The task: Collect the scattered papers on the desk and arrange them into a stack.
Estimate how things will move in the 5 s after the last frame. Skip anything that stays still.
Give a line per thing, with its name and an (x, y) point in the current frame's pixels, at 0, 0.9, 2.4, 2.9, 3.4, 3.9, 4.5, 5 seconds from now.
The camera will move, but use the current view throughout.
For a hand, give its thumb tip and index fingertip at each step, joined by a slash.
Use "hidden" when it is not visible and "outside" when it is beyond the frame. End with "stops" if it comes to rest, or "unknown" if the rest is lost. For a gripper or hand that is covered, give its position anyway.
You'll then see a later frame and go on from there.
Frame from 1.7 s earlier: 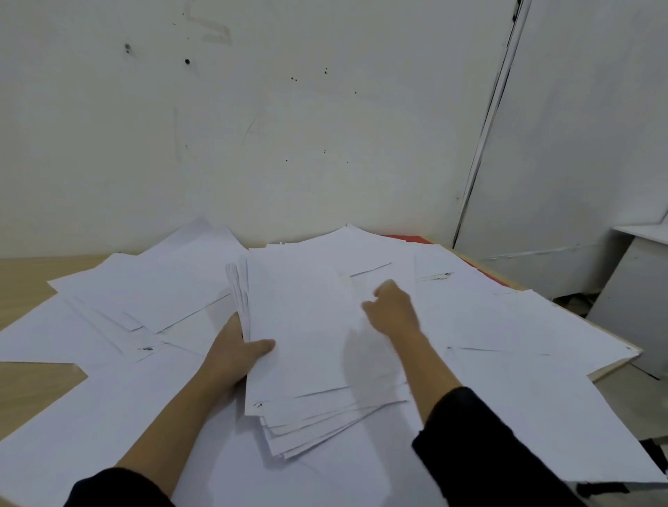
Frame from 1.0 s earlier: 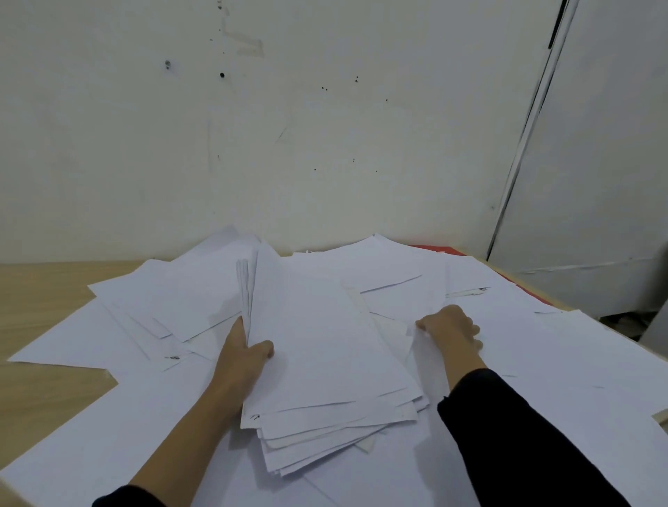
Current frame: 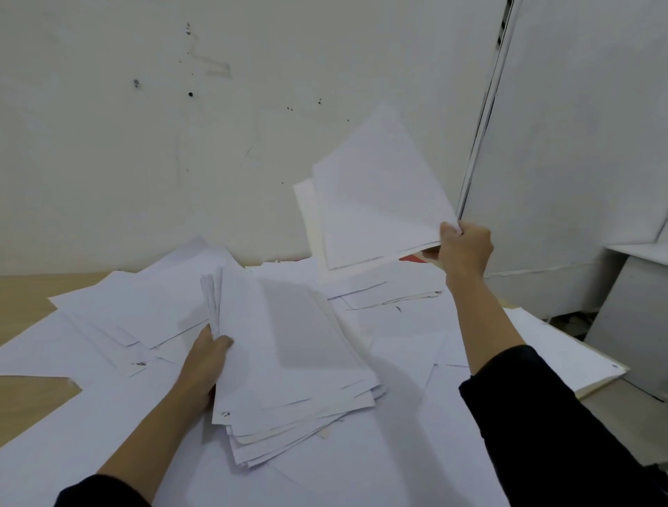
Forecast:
stack of white papers: (290, 355) (291, 364) (282, 355) (287, 357) (286, 374) (286, 366) (232, 337) (232, 336)
pair of white sheets: (376, 204) (288, 343) hidden hidden hidden hidden hidden hidden
white paper sheet: (402, 335) (402, 335) (386, 287) (362, 245) (274, 327) (274, 347) hidden hidden
stained yellowish sheets: (328, 334) (328, 334) (328, 334) (328, 334) (328, 334) (328, 334) (328, 334) (315, 353)
left hand: (228, 334)/(231, 321) (250, 349)/(234, 332) (235, 345)/(221, 321) (220, 319)/(228, 319) (205, 308)/(233, 317) (237, 346)/(231, 331) (175, 339)/(162, 321) (177, 338)/(164, 320)
right hand: (450, 230)/(445, 244) (334, 355)/(350, 347) (439, 262)/(431, 269) (433, 257)/(429, 256) (338, 328)/(365, 326) (341, 360)/(351, 345) (352, 339)/(376, 350) (356, 319)/(364, 333)

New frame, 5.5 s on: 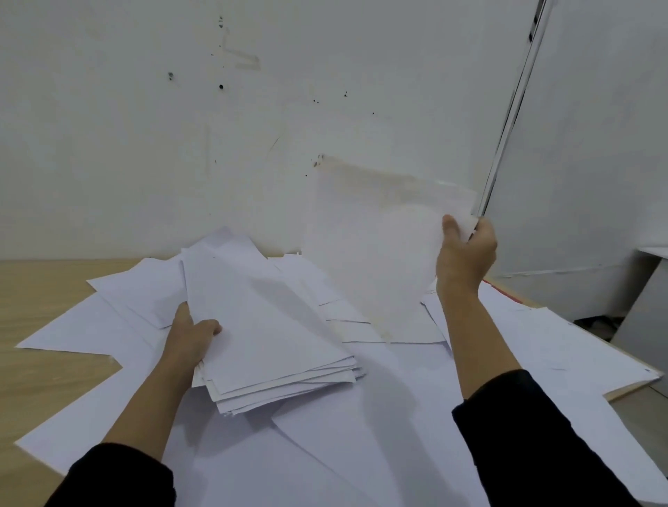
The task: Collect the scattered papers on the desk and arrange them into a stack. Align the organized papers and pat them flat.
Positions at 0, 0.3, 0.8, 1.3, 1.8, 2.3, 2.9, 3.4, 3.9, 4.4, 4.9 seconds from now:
stack of white papers: (266, 329) (276, 335) (286, 357) (292, 351) (297, 278) (304, 257) (317, 265) (309, 267) (308, 273) (370, 302) (360, 341)
stained yellowish sheets: (384, 246) (322, 242) (299, 330) (292, 329) hidden hidden hidden hidden hidden hidden hidden
left hand: (215, 323)/(203, 304) (230, 323)/(221, 302) (225, 323)/(229, 318) (247, 317)/(222, 319) (257, 287)/(237, 248) (261, 258)/(237, 221) (261, 248)/(256, 217) (311, 187)/(343, 123) (264, 286)/(250, 253) (321, 296)/(320, 269) (320, 338)/(319, 322)
right hand: (450, 216)/(457, 232) (419, 246)/(421, 242) (372, 320)/(376, 321) (344, 348)/(355, 339) (336, 270)/(352, 258) (340, 256)/(377, 212) (349, 253)/(375, 203) (348, 259)/(348, 246) (349, 290)/(351, 284) (436, 286)/(450, 279) (466, 339)/(464, 349)

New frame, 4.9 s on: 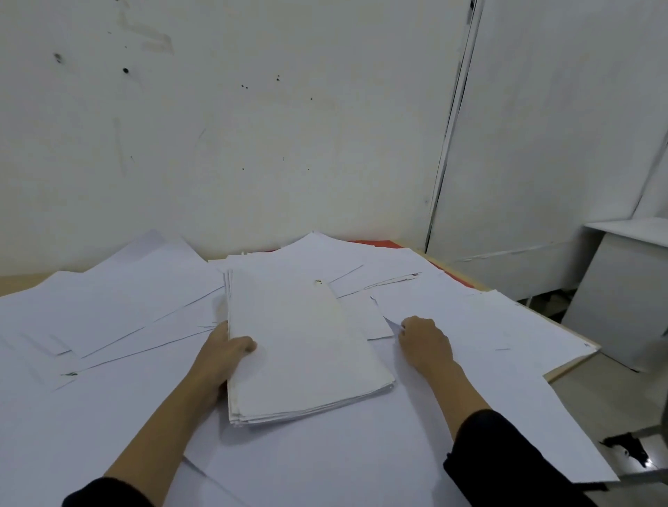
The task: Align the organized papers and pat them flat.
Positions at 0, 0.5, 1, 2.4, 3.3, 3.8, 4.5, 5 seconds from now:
stack of white papers: (297, 345) (300, 350) (292, 359) (330, 365) (329, 381) (328, 373) (310, 354) (310, 357)
white paper sheet: (444, 314) (396, 305) (323, 343) hidden hidden hidden hidden hidden
white paper sheet: (532, 418) (532, 418) (532, 418) (517, 388) (330, 379) hidden hidden hidden
few white sheets: hidden hidden hidden hidden (456, 357) (452, 358) (430, 304) (455, 185)
left hand: (251, 347)/(253, 328) (249, 315)/(266, 323) (238, 308)/(264, 321) (283, 360)/(287, 342) (289, 353)/(290, 348) (287, 360)/(291, 348) (264, 351)/(260, 334) (261, 355)/(260, 341)
right hand: (411, 332)/(408, 342) (353, 312)/(336, 320) (292, 336)/(264, 319) (535, 350)/(541, 348) (364, 334)/(378, 330) (432, 362)/(467, 363) (463, 283)/(462, 289) (534, 181)/(535, 212)

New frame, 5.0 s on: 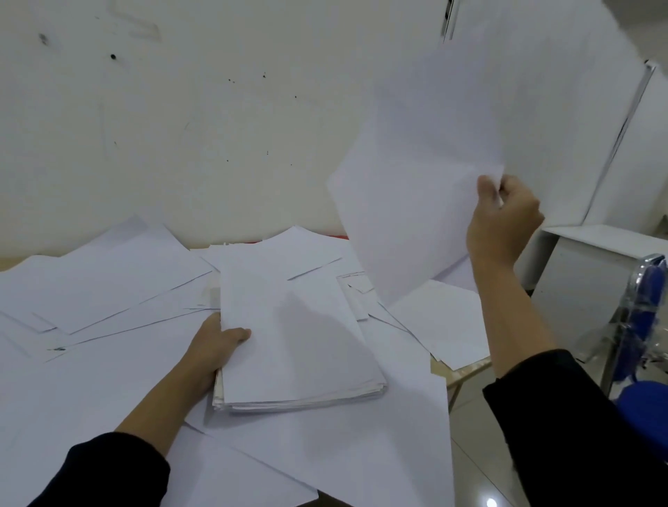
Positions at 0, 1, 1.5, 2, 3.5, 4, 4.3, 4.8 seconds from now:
stack of white papers: (292, 335) (289, 349) (286, 352) (290, 352) (169, 355) (75, 384) (80, 410) (65, 429)
few white sheets: (423, 178) (303, 343) (300, 345) (310, 335) hidden hidden hidden hidden
white paper sheet: (360, 439) (360, 439) (360, 439) (360, 439) (359, 409) (323, 324) (231, 278) (47, 431)
left hand: (247, 332)/(245, 320) (229, 292)/(227, 300) (220, 301)/(226, 297) (219, 295)/(231, 294) (104, 351)/(90, 347) outside outside outside
right hand: (488, 177)/(487, 203) (361, 321)/(367, 319) (335, 324)/(357, 313) (366, 322)/(379, 323) (363, 380)/(371, 345) (364, 286)/(365, 268) (271, 282)/(267, 279) (133, 387)/(165, 348)

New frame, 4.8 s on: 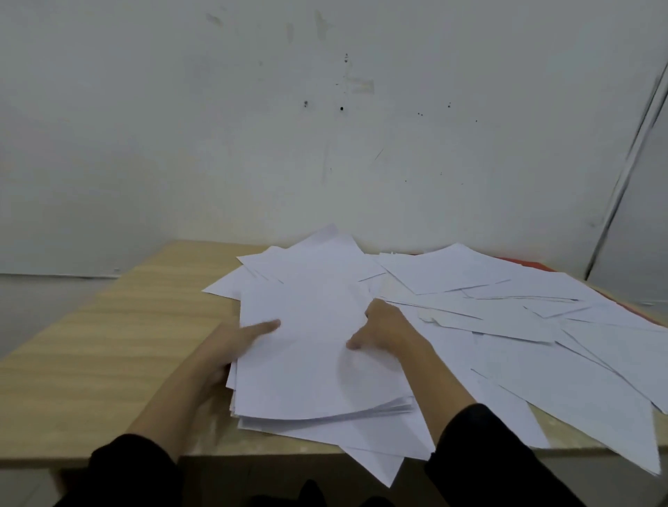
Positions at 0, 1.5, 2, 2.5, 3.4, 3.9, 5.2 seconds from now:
stack of white papers: (313, 355) (187, 318) (181, 329) (186, 322) (189, 315) stops
white paper sheet: (318, 259) (311, 259) (157, 302) (182, 302) hidden hidden hidden
white paper sheet: hidden hidden (300, 269) (300, 269) (288, 266) (292, 266) (151, 284)
left hand: (280, 318)/(275, 322) (137, 313)/(121, 297) (82, 276)/(122, 292) (147, 312)/(120, 303) (145, 314)/(118, 298) (146, 313)/(117, 297) (124, 276)/(138, 285)
right hand: (349, 342)/(367, 321) (293, 274)/(286, 280) (226, 296)/(213, 303) (208, 307)/(213, 298) (279, 289)/(285, 296) (279, 300)/(284, 281) (142, 310)/(157, 310)

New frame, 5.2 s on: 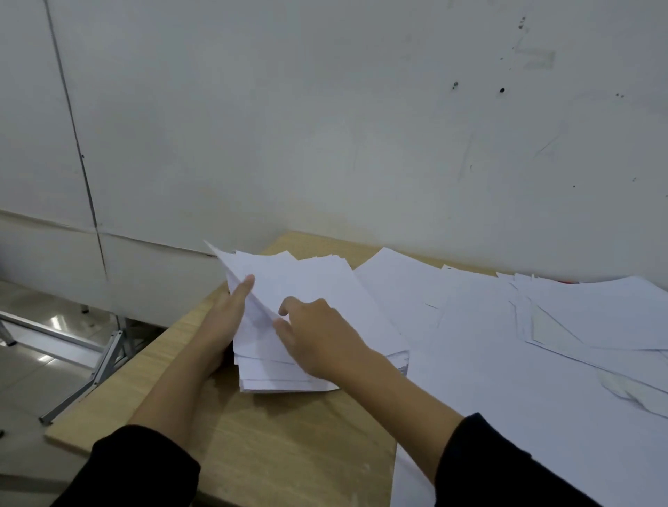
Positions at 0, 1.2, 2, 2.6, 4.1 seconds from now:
stack of white papers: (313, 329) (348, 244) (344, 229) (346, 233) (292, 344)
white paper sheet: (459, 397) (459, 397) (459, 397) (459, 397) outside
left hand: (257, 276)/(266, 284) (289, 234)/(265, 193) (286, 181)/(257, 140) (294, 219)/(275, 203) (249, 341)/(246, 312)
right hand: (275, 319)/(286, 318) (390, 241)/(407, 205) (386, 201)/(418, 159) (410, 202)/(410, 193) outside/(475, 477)

